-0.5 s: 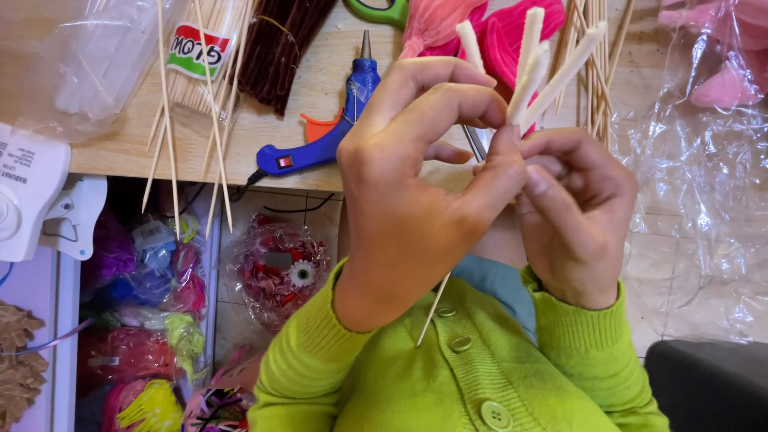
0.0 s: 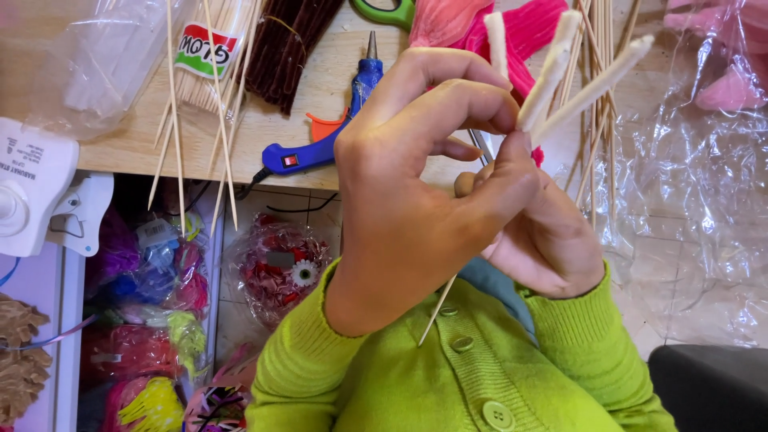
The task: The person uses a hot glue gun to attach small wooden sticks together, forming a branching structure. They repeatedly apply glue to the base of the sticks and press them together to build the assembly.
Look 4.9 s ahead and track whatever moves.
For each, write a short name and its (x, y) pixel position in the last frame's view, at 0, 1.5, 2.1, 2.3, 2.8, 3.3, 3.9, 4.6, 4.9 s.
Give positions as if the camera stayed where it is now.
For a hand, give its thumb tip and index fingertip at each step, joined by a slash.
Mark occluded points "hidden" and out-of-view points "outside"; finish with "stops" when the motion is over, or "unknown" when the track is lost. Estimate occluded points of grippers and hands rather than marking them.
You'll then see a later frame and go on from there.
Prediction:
wooden skewer with white pipe-cleaner branches: (523, 139) (546, 179) (537, 192) (534, 198) (526, 198) (507, 191) (496, 196) (498, 179) (493, 169)
left hand: (507, 149)/(515, 137) (541, 159)/(538, 149) (522, 193)/(532, 172) (521, 203)/(530, 180) (515, 205)/(517, 182) (496, 202)/(507, 177) (487, 214)/(501, 190) (494, 186)/(500, 172) (489, 178)/(505, 169)
right hand: (516, 176)/(497, 194) (538, 193)/(542, 220) (526, 201)/(531, 229) (521, 209)/(525, 237) (518, 211)/(511, 230) (510, 210)/(479, 245) (501, 216)/(479, 251) (494, 198)/(465, 219) (518, 192)/(505, 174)

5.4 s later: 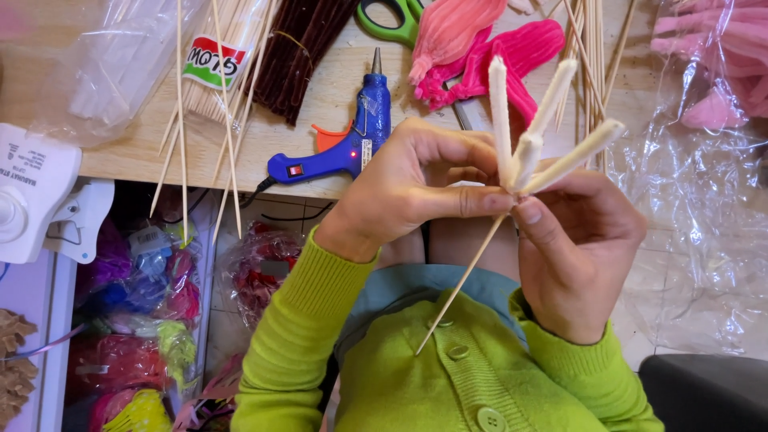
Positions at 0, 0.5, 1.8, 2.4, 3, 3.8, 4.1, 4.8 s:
wooden skewer with white pipe-cleaner branches: (511, 197) (508, 202) (495, 197) (508, 157) (521, 166) (482, 142) (452, 122) (418, 139)
left hand: (510, 207)/(523, 189) (500, 217)/(511, 192) (494, 209)/(507, 200) (512, 170)/(522, 155) (526, 178)/(535, 166) (492, 156)/(497, 142) (461, 134)/(468, 114) (417, 152)/(419, 135)
right hand: (522, 204)/(539, 184) (517, 211)/(515, 194) (499, 221)/(512, 205) (562, 165)/(565, 140) (595, 124)/(599, 114) (644, 188)/(637, 177) (516, 216)/(499, 238) (433, 282)/(434, 263)

